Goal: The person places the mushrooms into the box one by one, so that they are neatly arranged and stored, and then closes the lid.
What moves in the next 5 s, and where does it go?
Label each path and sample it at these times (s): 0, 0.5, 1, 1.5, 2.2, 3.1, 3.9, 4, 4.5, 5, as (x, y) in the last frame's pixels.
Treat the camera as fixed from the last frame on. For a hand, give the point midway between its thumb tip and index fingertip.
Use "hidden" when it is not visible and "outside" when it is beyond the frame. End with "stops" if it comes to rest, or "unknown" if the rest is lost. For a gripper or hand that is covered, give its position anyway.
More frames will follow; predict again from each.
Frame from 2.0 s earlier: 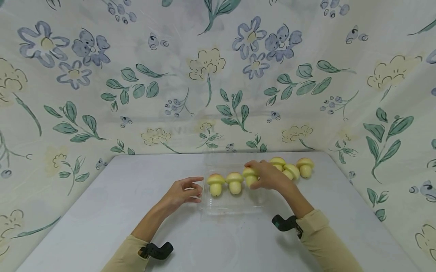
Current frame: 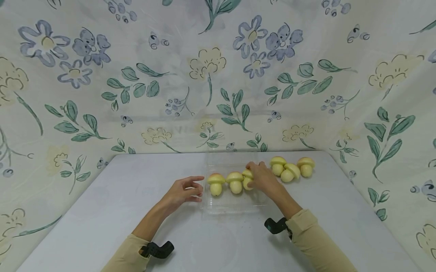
right hand: (235, 176) (236, 177) (237, 174) (243, 170) (255, 166) (269, 165) (280, 161) (283, 161) (292, 161) (293, 163)

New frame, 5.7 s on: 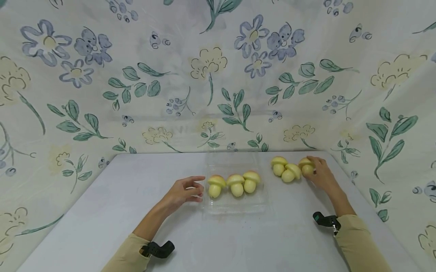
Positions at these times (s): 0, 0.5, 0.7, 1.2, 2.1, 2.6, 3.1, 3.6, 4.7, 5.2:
yellow toy mushroom: (307, 167) (307, 167) (307, 167) (308, 163) (304, 156) (299, 156) (293, 155) (282, 159) (260, 171) (254, 177)
right hand: (294, 165) (295, 165) (295, 165) (296, 161) (292, 155) (287, 154) (281, 154) (270, 158) (249, 169) (242, 175)

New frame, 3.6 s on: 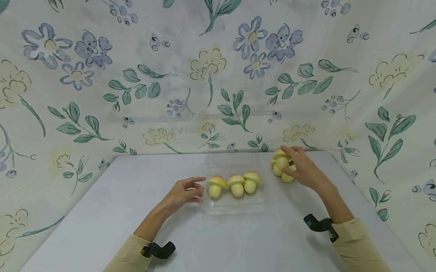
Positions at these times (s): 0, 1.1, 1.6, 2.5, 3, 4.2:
yellow toy mushroom: (281, 159) (260, 171) (253, 177) (237, 188) (223, 190) (217, 198)
right hand: (270, 158) (249, 169) (242, 175) (225, 186) (212, 188) (209, 192)

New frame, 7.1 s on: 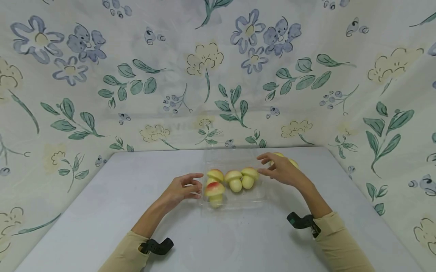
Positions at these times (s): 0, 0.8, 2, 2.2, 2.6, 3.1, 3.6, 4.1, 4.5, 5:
yellow toy mushroom: (288, 169) (288, 169) (291, 168) (292, 168) (292, 168) (292, 167) (290, 164) (288, 163) (285, 162) (278, 162)
right hand: (247, 164) (266, 159) (278, 166) (278, 166) (278, 167) (278, 166) (275, 162) (273, 161) (270, 159) (264, 160)

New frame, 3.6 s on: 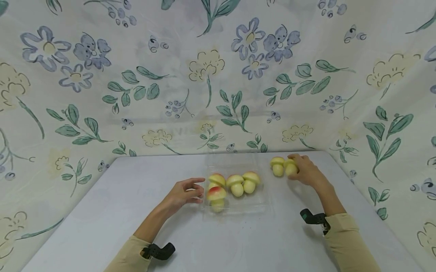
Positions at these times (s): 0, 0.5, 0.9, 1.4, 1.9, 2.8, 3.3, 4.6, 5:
yellow toy mushroom: (291, 168) (289, 167) (286, 166) (279, 166) (273, 168) (259, 174) (250, 178) (237, 189) (236, 193)
right hand: (276, 166) (274, 165) (271, 163) (266, 164) (259, 167) (245, 174) (237, 178) (226, 189) (226, 190)

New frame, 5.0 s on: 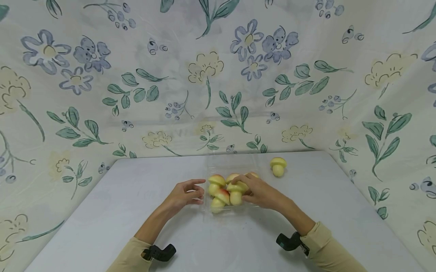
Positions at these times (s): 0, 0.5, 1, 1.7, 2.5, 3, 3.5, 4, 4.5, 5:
right hand: (226, 190) (228, 192) (229, 192) (230, 195) (233, 193) (238, 185) (245, 176) (249, 173) (255, 170) (259, 168)

